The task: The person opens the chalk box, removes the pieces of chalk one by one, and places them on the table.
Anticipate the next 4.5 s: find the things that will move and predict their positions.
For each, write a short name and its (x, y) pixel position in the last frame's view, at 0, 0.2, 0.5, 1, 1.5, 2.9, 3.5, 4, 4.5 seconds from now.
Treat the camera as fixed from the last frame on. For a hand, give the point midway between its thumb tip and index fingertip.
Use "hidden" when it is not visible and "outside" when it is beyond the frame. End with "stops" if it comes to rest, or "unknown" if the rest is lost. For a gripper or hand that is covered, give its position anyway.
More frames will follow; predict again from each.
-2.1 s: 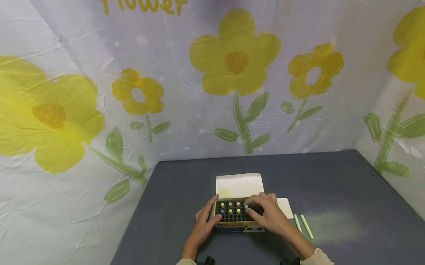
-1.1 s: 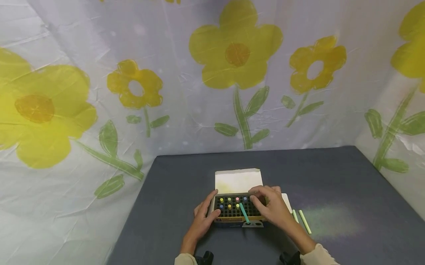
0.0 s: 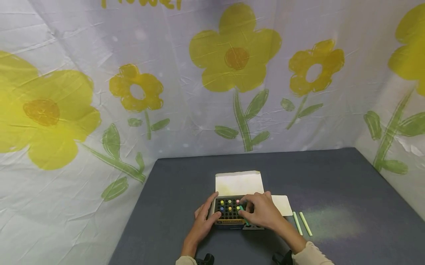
teal chalk stick: (244, 213) (244, 213) (244, 213) (244, 211) (254, 208) (313, 222) (313, 224) stops
right hand: (234, 208) (234, 208) (233, 208) (235, 206) (243, 199) (302, 213) (302, 215) (292, 197) (268, 193)

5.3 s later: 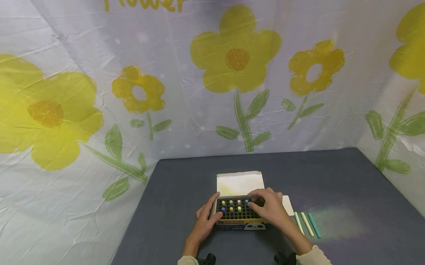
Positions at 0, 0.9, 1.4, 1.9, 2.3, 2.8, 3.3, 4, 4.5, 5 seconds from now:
light blue chalk stick: (246, 202) (247, 202) (247, 200) (249, 197) (250, 198) (264, 198) (285, 200) (314, 214) (320, 222) (320, 223)
right hand: (244, 200) (242, 201) (241, 200) (243, 192) (245, 189) (260, 189) (281, 191) (307, 201) (310, 210) (308, 213)

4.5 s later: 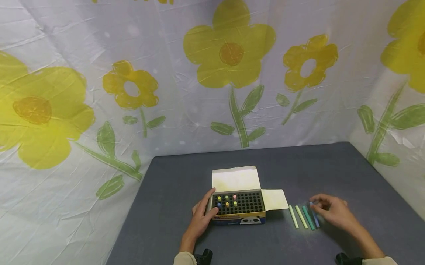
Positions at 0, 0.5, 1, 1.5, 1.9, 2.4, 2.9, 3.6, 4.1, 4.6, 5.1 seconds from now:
right hand: (304, 204) (302, 206) (302, 205) (294, 194) (276, 194) (257, 195) (237, 203) (231, 205) (231, 205) (230, 201) (230, 201)

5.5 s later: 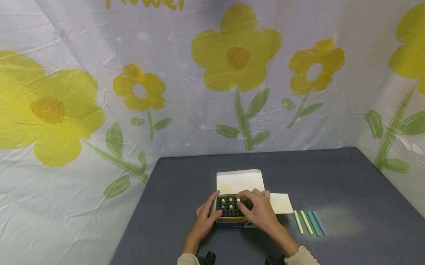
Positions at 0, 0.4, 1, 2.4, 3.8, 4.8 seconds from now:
pale yellow chalk stick: (238, 204) (240, 202) (248, 199) (295, 203) (325, 222) hidden
right hand: (233, 201) (234, 196) (244, 190) (291, 193) (312, 210) (289, 198)

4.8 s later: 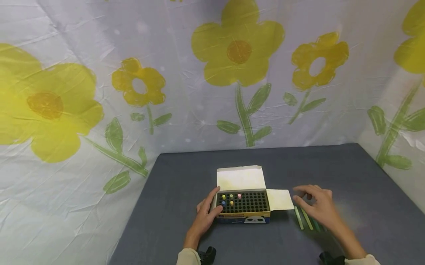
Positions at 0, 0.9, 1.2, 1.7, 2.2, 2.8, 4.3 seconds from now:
pink chalk stick: (239, 196) (239, 196) (239, 196) (239, 196) (239, 196) (240, 196) (256, 189)
right hand: (289, 194) (249, 195) (241, 195) (235, 195) (235, 196) (235, 195) (253, 181)

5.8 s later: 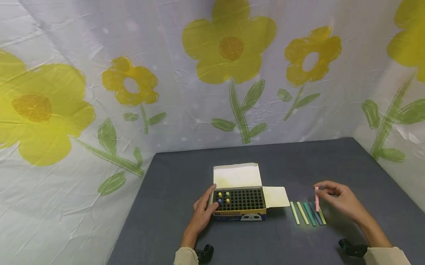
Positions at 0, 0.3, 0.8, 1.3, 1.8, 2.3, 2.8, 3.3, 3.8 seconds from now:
pink chalk stick: (317, 199) (325, 206) (327, 210) stops
right hand: (309, 188) (315, 195) (315, 200) (316, 203) (316, 201) (304, 193) (291, 190) (277, 188) (245, 192)

